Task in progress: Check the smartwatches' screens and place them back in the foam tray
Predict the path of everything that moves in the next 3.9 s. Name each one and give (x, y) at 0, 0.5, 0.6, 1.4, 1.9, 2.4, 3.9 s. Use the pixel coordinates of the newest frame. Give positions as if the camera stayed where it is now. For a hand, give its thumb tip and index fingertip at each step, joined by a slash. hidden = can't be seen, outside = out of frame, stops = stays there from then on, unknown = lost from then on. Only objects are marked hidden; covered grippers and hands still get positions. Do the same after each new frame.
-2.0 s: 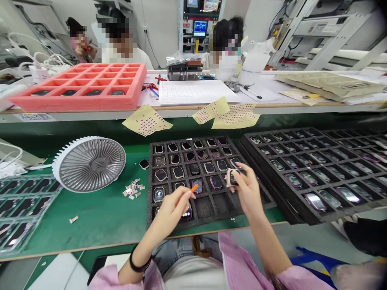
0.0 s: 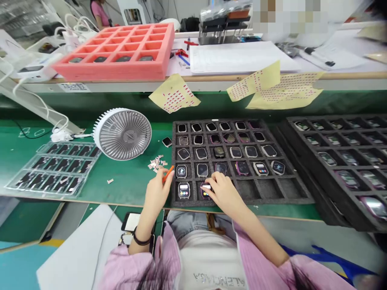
orange stick tool: (168, 172) (206, 187) (210, 184) (200, 181) (152, 167) (160, 175) (161, 179)
purple smartwatch: (206, 191) (214, 185) (215, 182) (208, 182) (199, 192) stops
silver smartwatch: (184, 190) (184, 190) (184, 190) (184, 190) (184, 190) (178, 193) (201, 174)
left hand: (172, 173)/(171, 174) (201, 189)/(204, 198) (206, 189)/(208, 199) (209, 181)/(202, 190) (157, 167)/(154, 171) (160, 178)/(163, 182) (170, 176)/(168, 187)
right hand: (202, 187)/(204, 186) (213, 176)/(213, 177) (213, 170)/(213, 175) (207, 168)/(209, 173) (195, 188)/(196, 189) (179, 189)/(182, 190) (196, 171)/(194, 170)

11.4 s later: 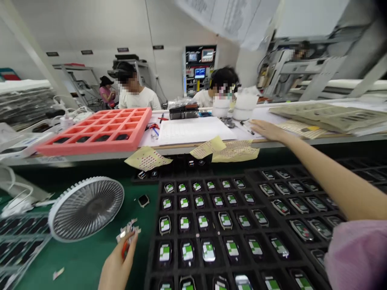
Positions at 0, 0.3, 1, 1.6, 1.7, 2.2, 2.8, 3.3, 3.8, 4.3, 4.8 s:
orange stick tool: (125, 248) (123, 242) (201, 208) (188, 184) (188, 184) (189, 182) (212, 181) (205, 179) (207, 179) (209, 177) (207, 180)
silver smartwatch with green screen: (169, 188) (169, 188) (169, 188) (170, 190) (171, 190) (168, 187) (185, 188) (182, 187) (184, 188) (182, 186) (181, 185)
purple smartwatch with green screen: (182, 187) (182, 187) (182, 187) (181, 190) (181, 190) (181, 187) (200, 186) (194, 183) (196, 184) (198, 183) (195, 183)
left hand: (135, 237)/(136, 234) (131, 232)/(136, 227) (192, 218)/(195, 204) (170, 184)/(169, 186) (169, 185)/(170, 186) (163, 180)/(168, 180) (185, 183)/(187, 180) (186, 184)/(186, 180) (184, 182)/(188, 181) (183, 186)/(186, 178) (187, 189)/(186, 178)

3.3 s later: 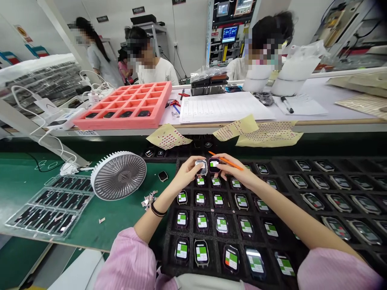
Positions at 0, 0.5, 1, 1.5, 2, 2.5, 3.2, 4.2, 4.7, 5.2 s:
purple smartwatch with green screen: (214, 164) (217, 166) (220, 164) (216, 165) (218, 167) stops
right hand: (216, 165)/(212, 159) (217, 165)/(215, 160) (223, 162)/(218, 159) (218, 170)/(215, 161) (218, 166)/(216, 161) (218, 166)/(216, 162) (219, 165)/(217, 163) (219, 171)/(216, 160) (219, 164)/(219, 163) (218, 166)/(218, 162)

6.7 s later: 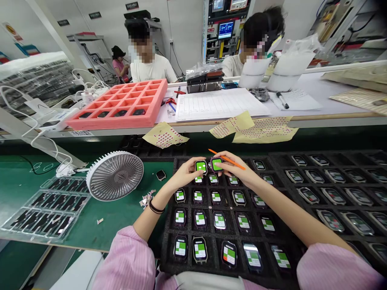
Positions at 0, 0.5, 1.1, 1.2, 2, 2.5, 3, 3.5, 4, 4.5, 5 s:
orange stick tool: (227, 160) (228, 159) (228, 158) (228, 159) (231, 166) (231, 166) (256, 163) (257, 169) (257, 171) (257, 167) (227, 166)
silver smartwatch with green screen: (201, 167) (202, 167) (202, 166) (202, 165) (209, 175) (208, 175) (203, 170) (204, 172) (205, 172) (205, 172) (198, 172)
purple smartwatch with green screen: (217, 164) (218, 166) (217, 163) (217, 164) (215, 174) (215, 173) (210, 169) (212, 172) (213, 172) (213, 171) (208, 170)
left hand: (208, 171)/(207, 160) (207, 167)/(209, 160) (204, 163)/(207, 158) (208, 170)/(208, 157) (215, 184)/(216, 166) (214, 183)/(216, 166) (211, 179)/(211, 161) (212, 180)/(211, 163) (215, 182)/(213, 164) (209, 179)/(211, 163) (212, 179)/(211, 163)
right hand: (215, 164)/(215, 159) (215, 162)/(215, 160) (217, 159)/(214, 158) (217, 159)/(213, 159) (214, 178)/(208, 167) (210, 180)/(208, 168) (246, 157)/(228, 165) (242, 164)/(225, 174) (243, 169)/(225, 175) (242, 161)/(228, 169) (211, 170)/(224, 168)

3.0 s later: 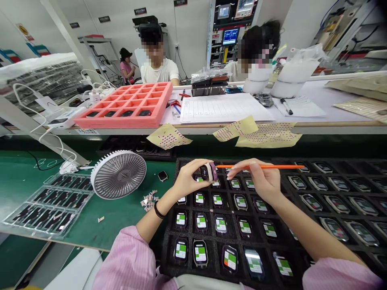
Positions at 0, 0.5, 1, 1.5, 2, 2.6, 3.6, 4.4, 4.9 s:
orange stick tool: (260, 167) (261, 173) (261, 175) (261, 171) (231, 169) (229, 163) (229, 155) (231, 157) (232, 154)
silver smartwatch with green screen: (206, 172) (207, 174) (208, 174) (208, 174) (201, 174) (188, 163) (178, 165) stops
smartwatch with green screen: hidden hidden hidden hidden hidden hidden (207, 166) (204, 163) (204, 155)
smartwatch with green screen: hidden hidden hidden hidden hidden hidden (222, 166) (221, 160) (219, 156)
left hand: (214, 181)/(214, 163) (215, 182)/(214, 165) (217, 184)/(216, 166) (212, 181)/(214, 166) (215, 181)/(214, 165) (192, 171)/(192, 160) (204, 168)/(201, 163) (207, 169)/(203, 161) (208, 159)/(204, 150)
right hand: (250, 161)/(231, 168) (246, 167)/(228, 176) (247, 172)/(229, 178) (246, 164)/(232, 172) (214, 172)/(227, 171) (214, 164)/(224, 166) (223, 162)/(222, 163) (222, 153)/(218, 155) (221, 154)/(218, 151)

